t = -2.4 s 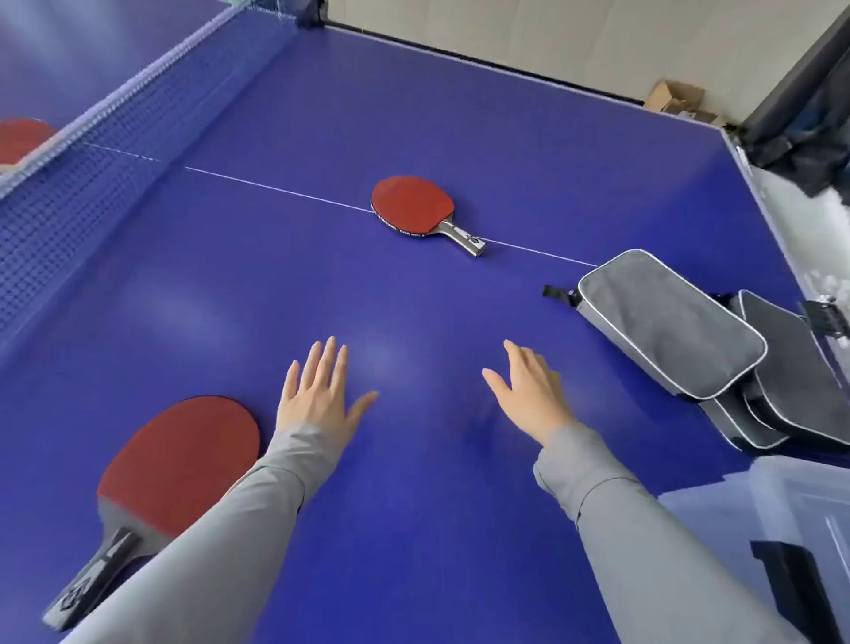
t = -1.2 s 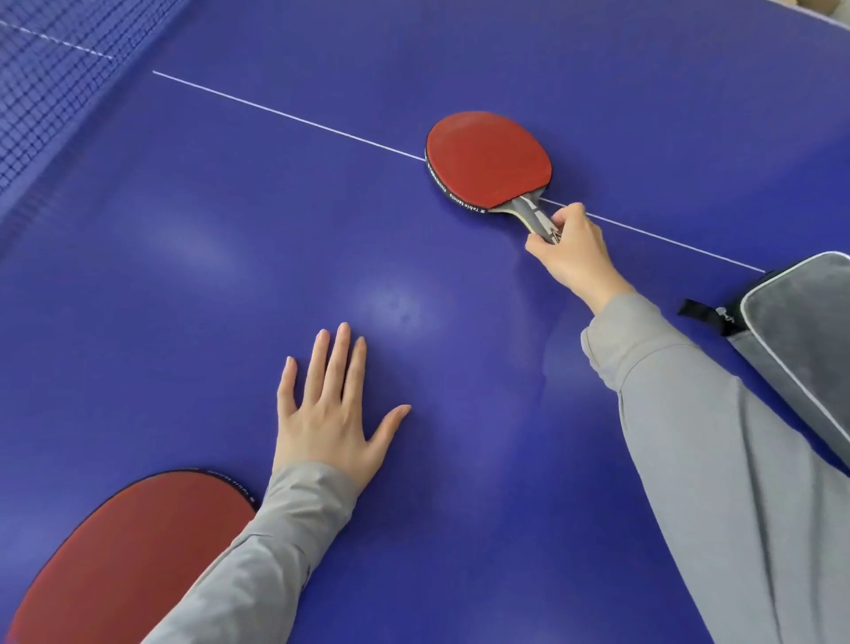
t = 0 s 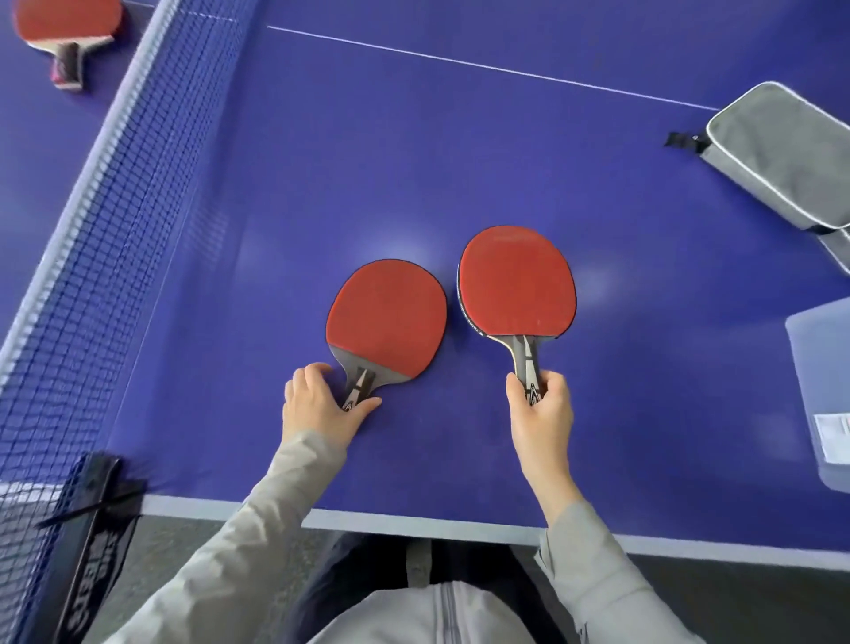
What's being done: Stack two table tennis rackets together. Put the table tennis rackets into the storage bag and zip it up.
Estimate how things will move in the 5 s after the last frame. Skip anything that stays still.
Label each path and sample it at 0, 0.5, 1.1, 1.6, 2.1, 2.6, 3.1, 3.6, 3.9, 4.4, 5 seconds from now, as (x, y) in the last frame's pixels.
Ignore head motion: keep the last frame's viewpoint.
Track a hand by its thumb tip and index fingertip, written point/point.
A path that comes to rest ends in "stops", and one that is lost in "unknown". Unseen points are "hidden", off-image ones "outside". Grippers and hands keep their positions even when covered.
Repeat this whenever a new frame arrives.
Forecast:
red table tennis racket with gray striped handle: (518, 292) (484, 335) (421, 337) (406, 338) (394, 337) (260, 319) (222, 324) (224, 325) (232, 323) stops
red table tennis racket with dark gray handle: (385, 325) (391, 322) (359, 336) (350, 346) (340, 351) (200, 339) (160, 347) (164, 349) (163, 358) (163, 358) hidden
left hand: (378, 400)/(326, 372) (393, 396)/(383, 398) (418, 423)/(406, 412) (412, 398)/(404, 420) (410, 407)/(389, 420) (275, 397)/(261, 399) (229, 401)/(217, 408) (222, 403)/(204, 402) (227, 411)/(161, 388) (406, 391)/(362, 329) (725, 387)/(679, 315)
right hand: (511, 375)/(523, 381) (478, 417)/(490, 423) (414, 418)/(429, 421) (390, 430)/(415, 415) (405, 454)/(439, 399) (454, 418)/(481, 376) (452, 426)/(479, 376) (452, 424)/(481, 376) (456, 424)/(484, 373) (565, 419)/(600, 376) (844, 469)/outside

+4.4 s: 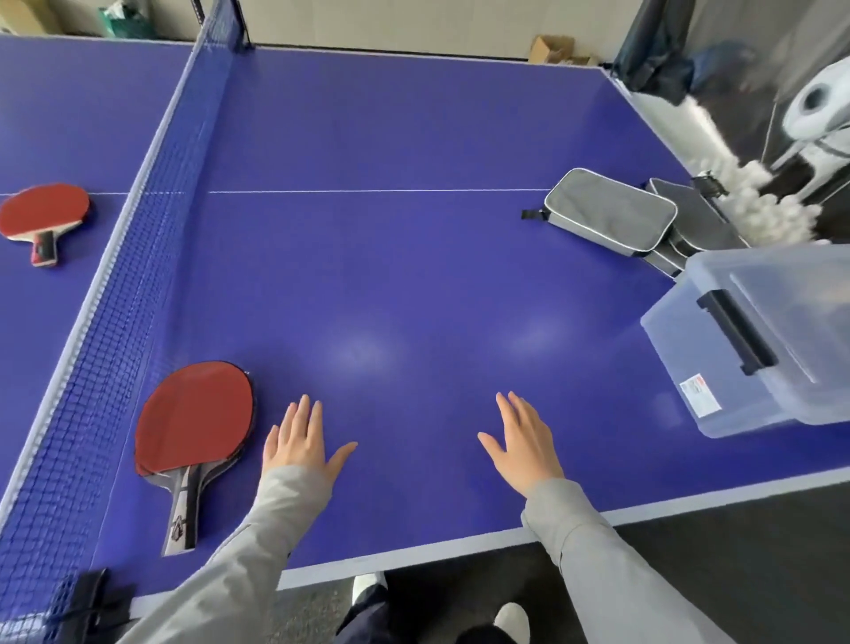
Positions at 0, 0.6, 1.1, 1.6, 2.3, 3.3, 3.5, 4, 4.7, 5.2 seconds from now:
gray zippered racket bag with white piping: (610, 211) (610, 211) (610, 211) (610, 211) (607, 213) (691, 161) (663, 184) (442, 299) (406, 344) (388, 323)
left hand: (354, 434)/(311, 396) (571, 369)/(528, 329) (645, 279)/(601, 252) (713, 244)/(673, 239) (725, 243)/(690, 266) (659, 222)/(654, 238) (636, 166)/(619, 196) (422, 270)/(393, 252) (390, 318)/(370, 285) (350, 277)/(330, 247)
right hand: (483, 428)/(501, 389) (672, 408)/(682, 370) (729, 293)/(736, 267) (734, 230)/(740, 211) (657, 201)/(667, 202) (753, 151)/(754, 143) (760, 175)/(767, 157) (530, 253)/(533, 224) (433, 240)/(439, 241) (499, 264)/(493, 270)

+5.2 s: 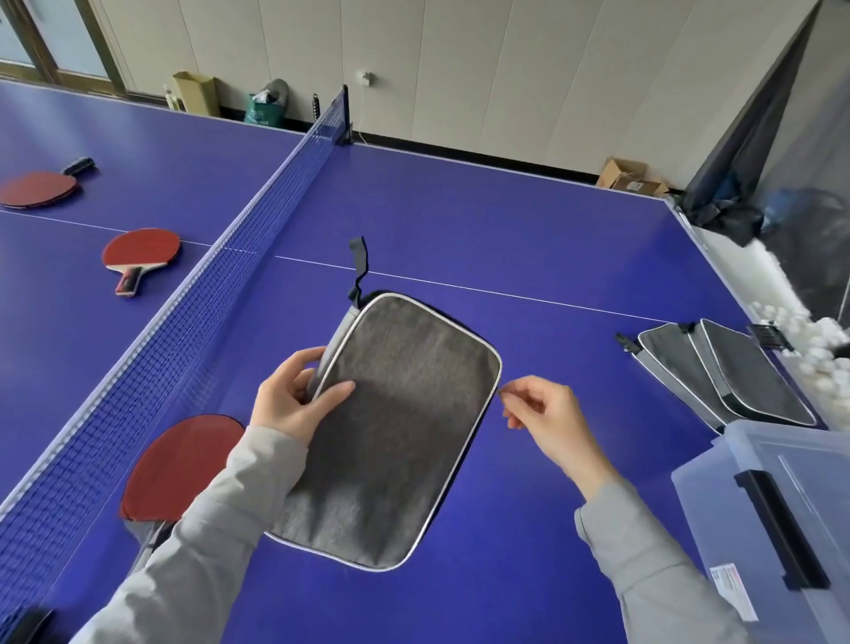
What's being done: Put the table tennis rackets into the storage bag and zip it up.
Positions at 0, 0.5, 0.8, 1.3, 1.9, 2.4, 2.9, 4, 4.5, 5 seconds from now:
red table tennis racket with gray striped handle: (175, 474) (175, 474) (175, 474) (175, 474) (175, 474) (175, 474) (175, 474) (189, 481) (184, 479) (267, 435)
gray zippered racket bag with white piping: (385, 430) (345, 382) (350, 397) (422, 437) (479, 457) (447, 494) (418, 492) stops
left hand: (353, 384)/(339, 356) (279, 361)/(257, 367) (293, 393)/(269, 414) (365, 405)/(352, 413) (498, 449)/(472, 422) (348, 485)/(341, 453) (314, 487)/(318, 456) (179, 557)/(139, 552) (167, 556)/(144, 557) (260, 509)/(241, 510)
right hand: (508, 395)/(500, 401) (450, 467)/(451, 478) (381, 512)/(378, 522) (533, 423)/(509, 427) (489, 486)/(476, 456) (548, 488)/(535, 480) (516, 536)/(528, 521) (504, 541)/(535, 512) stops

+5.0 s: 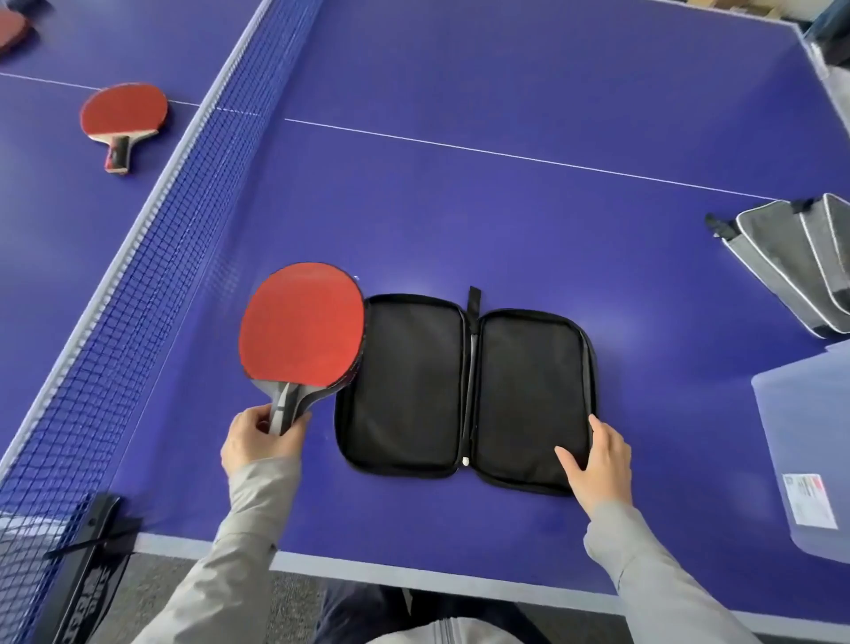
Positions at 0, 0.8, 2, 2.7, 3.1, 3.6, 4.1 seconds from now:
red table tennis racket with gray striped handle: (300, 335) (530, 357) (533, 369) (532, 369) hidden hidden hidden
gray zippered racket bag with white piping: (469, 392) (469, 392) (469, 392) (471, 389) (556, 385) (541, 401) (547, 402)
left hand: (304, 412)/(284, 413) (533, 425)/(511, 422) (545, 429)/(514, 425) (350, 442)/(348, 407) (595, 487)/(597, 433) (506, 393)/(462, 373) (542, 393)/(495, 380)
right hand: (561, 448)/(593, 419) (568, 449)/(596, 416) (567, 453)/(593, 419) (568, 454)/(593, 419) (640, 376)/(606, 384) (595, 411)/(617, 380) (608, 415)/(604, 380)

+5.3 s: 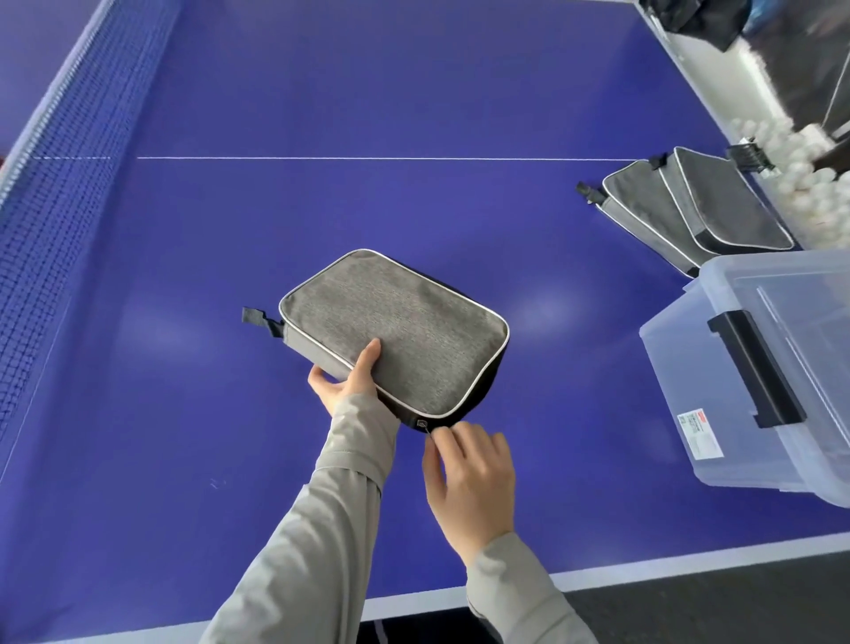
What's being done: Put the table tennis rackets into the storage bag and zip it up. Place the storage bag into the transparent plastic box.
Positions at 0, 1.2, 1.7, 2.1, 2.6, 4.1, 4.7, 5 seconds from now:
gray zippered racket bag with white piping: (394, 336) (410, 407) (342, 434) (301, 449) (193, 458) (140, 419) stops
left hand: (378, 338)/(333, 355) (371, 421)/(356, 353) (297, 437)/(304, 352) (280, 435)/(281, 354) (123, 476)/(133, 414) (148, 432)/(102, 389) (604, 420)/(557, 338) (834, 431)/(776, 339)
right hand: (443, 436)/(444, 455) (521, 323)/(519, 336) (458, 308)/(453, 308) (353, 310)/(343, 307) (321, 364)/(327, 332) (342, 450)/(375, 390) (721, 460)/(787, 397) outside

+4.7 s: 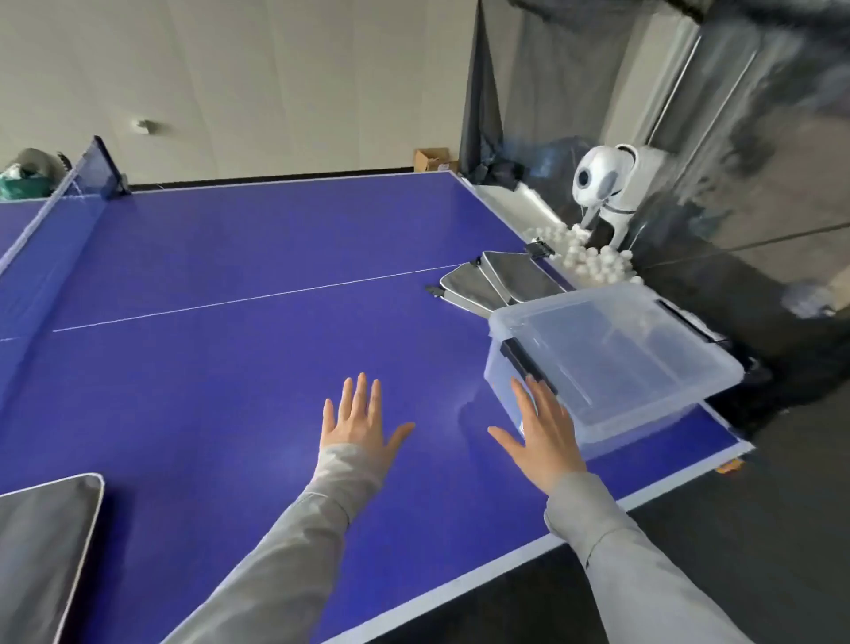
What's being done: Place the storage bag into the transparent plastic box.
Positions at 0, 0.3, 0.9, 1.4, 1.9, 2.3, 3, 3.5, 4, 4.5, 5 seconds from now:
transparent plastic box lid: (614, 351) (614, 351) (614, 351) (548, 408) (540, 403) (540, 405) (543, 399) (538, 392) (522, 336) (453, 314) (359, 303)
left hand: (409, 417)/(372, 373) (534, 384)/(494, 342) (551, 339)/(507, 313) (555, 357)/(501, 347) (566, 360)/(521, 346) (556, 367)/(525, 364) (543, 368)/(496, 358) (560, 382)/(513, 370) (582, 332)/(529, 314) (469, 330)/(428, 304) (304, 306)/(257, 284)
right hand: (491, 425)/(515, 375) (625, 407)/(651, 363) (682, 345)/(698, 317) (664, 324)/(663, 313) (665, 327)/(655, 322) (666, 327)/(655, 327) (677, 331)/(669, 315) (673, 341)/(668, 330) (671, 301)/(668, 283) (593, 270)/(595, 257) (455, 264)/(470, 247)

